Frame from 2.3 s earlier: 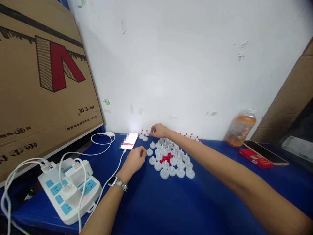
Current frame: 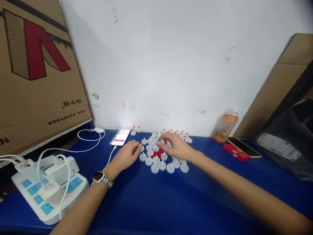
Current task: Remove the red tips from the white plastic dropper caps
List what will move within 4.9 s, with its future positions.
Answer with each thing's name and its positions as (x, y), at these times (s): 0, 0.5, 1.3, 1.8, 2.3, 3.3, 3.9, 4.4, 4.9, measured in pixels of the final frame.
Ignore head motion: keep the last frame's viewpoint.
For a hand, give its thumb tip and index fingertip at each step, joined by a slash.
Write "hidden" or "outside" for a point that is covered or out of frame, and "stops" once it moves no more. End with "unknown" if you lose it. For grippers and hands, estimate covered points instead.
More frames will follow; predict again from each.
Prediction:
white plastic dropper cap: (133, 133) (134, 132) (171, 142) (177, 137) (148, 132) hidden hidden hidden hidden
white plastic dropper cap: (139, 130) (139, 130) (139, 130) (139, 130) (139, 130) (141, 128) (170, 143) (171, 142) (180, 139)
small red tip: (133, 129) (134, 128) (168, 138) (158, 144) hidden hidden hidden hidden hidden
small red tip: (139, 127) (139, 127) (139, 127) (139, 127) (139, 127) (140, 125) (167, 139) (166, 138) (162, 146)
left hand: (143, 146)/(140, 152) (138, 146)/(136, 154) (166, 137)/(163, 145) (160, 146)/(163, 146) (139, 139)/(142, 145) (139, 141)/(141, 147) (167, 141)/(165, 145) (166, 135)/(165, 144) (163, 145)/(160, 149)
right hand: (158, 144)/(159, 143) (134, 131)/(135, 131) (172, 143)/(169, 140) (176, 136)/(175, 135) (150, 130)/(148, 131) (141, 125)/(142, 126) (167, 145)/(166, 141) (169, 141)/(164, 139) (179, 139)/(177, 138)

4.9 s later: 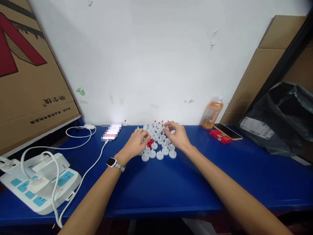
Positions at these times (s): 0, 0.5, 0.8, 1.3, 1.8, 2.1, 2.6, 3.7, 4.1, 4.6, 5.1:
white plastic dropper cap: (166, 129) (158, 143) hidden hidden hidden hidden hidden hidden hidden hidden hidden
white plastic dropper cap: (125, 123) (125, 123) (125, 123) (124, 125) (129, 123) (148, 129) (168, 131) (164, 142) (163, 144) (164, 146) (168, 143)
small red tip: (125, 121) (125, 121) (125, 121) (124, 122) (127, 119) (144, 128) (149, 129) (153, 141) hidden hidden hidden
left hand: (150, 135)/(149, 139) (145, 137)/(146, 141) (133, 136)/(131, 142) (126, 139)/(124, 146) (125, 132)/(125, 133) (144, 128)/(144, 133) (151, 130)/(149, 135) (154, 143)/(152, 145) (154, 144)/(152, 147) (155, 145)/(153, 148) (155, 141)/(152, 144)
right hand: (165, 129)/(163, 128) (157, 146)/(157, 147) (148, 132)/(151, 134) (124, 125)/(127, 122) (128, 122)/(129, 122) (146, 130)/(145, 129) (166, 131)/(164, 129) (166, 143)/(163, 145) (165, 147)/(161, 148) (166, 150)/(162, 150) (167, 142)/(167, 142)

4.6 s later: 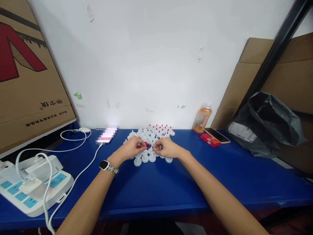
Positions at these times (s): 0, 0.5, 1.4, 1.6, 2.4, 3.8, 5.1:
white plastic dropper cap: hidden hidden hidden hidden hidden (153, 133) (146, 131)
left hand: (147, 147)/(146, 150) (147, 143)/(145, 147) (137, 139)/(137, 142) (137, 140)/(136, 143) (148, 144)/(146, 142) (148, 134)/(148, 134) (135, 136)/(139, 137)
right hand: (158, 152)/(154, 152) (159, 145)/(160, 145) (147, 138)/(146, 139) (145, 138)/(144, 140) (158, 146)/(158, 137) (154, 133)/(150, 132) (147, 131)/(145, 132)

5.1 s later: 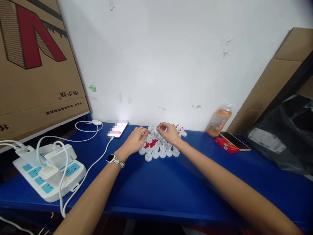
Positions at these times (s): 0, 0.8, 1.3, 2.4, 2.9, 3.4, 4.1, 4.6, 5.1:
white plastic dropper cap: (159, 129) (147, 127) hidden hidden hidden hidden hidden hidden hidden
white plastic dropper cap: hidden hidden (172, 130) (161, 135) (161, 124) (147, 125) hidden hidden hidden
white plastic dropper cap: hidden hidden hidden hidden hidden hidden (171, 129) (168, 127) (162, 135)
small red tip: hidden hidden (171, 127) (158, 133) (151, 137) hidden hidden hidden hidden
small red tip: hidden hidden hidden hidden hidden hidden (170, 126) (166, 124) (159, 132)
left hand: (147, 133)/(151, 134) (142, 133)/(144, 137) (156, 133)/(158, 136) (159, 132)/(156, 138) (151, 138)/(152, 139) (145, 136)/(145, 138) (160, 127)/(160, 129) (157, 130)/(157, 130) (158, 130)/(156, 135)
right hand: (159, 129)/(158, 129) (145, 125)/(146, 127) (173, 127)/(172, 127) (161, 138)/(158, 134) (160, 122)/(159, 122) (147, 124)/(147, 124) (170, 128)/(170, 128) (168, 127)/(164, 125) (162, 136)/(160, 133)

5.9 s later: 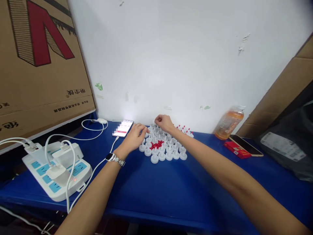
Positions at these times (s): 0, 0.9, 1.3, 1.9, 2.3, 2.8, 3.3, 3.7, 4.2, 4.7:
white plastic dropper cap: hidden hidden (171, 128) (171, 140) (170, 137) (169, 136) (169, 134) (170, 135) (174, 135) (177, 133)
small red tip: hidden hidden (170, 125) (168, 137) (166, 134) (166, 133) (166, 132) (166, 132) (155, 128) (161, 136)
left hand: (147, 129)/(149, 135) (157, 131)/(157, 136) (155, 129)/(156, 134) (168, 140)/(166, 142) (165, 132)/(165, 140) (166, 129)/(164, 140) (167, 127)/(164, 138) (166, 130)/(164, 139) (153, 124)/(153, 135) (161, 138)/(163, 134)
right hand: (157, 121)/(155, 122) (178, 128)/(176, 128) (170, 127)/(171, 128) (169, 143)/(165, 140) (169, 138)/(166, 137) (170, 137)/(166, 135) (171, 135)/(167, 134) (169, 135)/(166, 135) (175, 136)/(171, 135) (176, 135)/(174, 133)

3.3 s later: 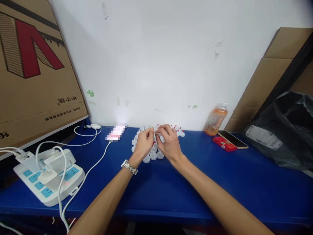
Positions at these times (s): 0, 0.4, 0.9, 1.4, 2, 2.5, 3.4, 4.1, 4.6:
white plastic dropper cap: (158, 134) (159, 134) (163, 134) (166, 132) (138, 125) (140, 125) hidden hidden hidden
white plastic dropper cap: (158, 127) (158, 127) (158, 127) (158, 127) hidden hidden (159, 124) (158, 137) (162, 129)
small red tip: (155, 132) (155, 132) (144, 129) (151, 136) hidden hidden hidden hidden hidden
small red tip: (158, 125) (158, 125) (158, 125) (158, 125) hidden hidden (158, 121) (155, 134) (147, 135)
left hand: (155, 127)/(153, 138) (154, 130)/(153, 138) (142, 125)/(143, 135) (151, 138)/(154, 134) (131, 135)/(132, 135) (136, 135)/(137, 137) (149, 132)/(150, 134) (152, 129)/(152, 138) (148, 135)/(150, 138)
right hand: (160, 134)/(156, 134) (158, 135)/(155, 135) (163, 135)/(160, 135) (165, 134)/(163, 132) (138, 123)/(137, 124) (139, 124)/(140, 124) (159, 123)/(159, 123) (160, 137)/(156, 135) (161, 129)/(160, 128)

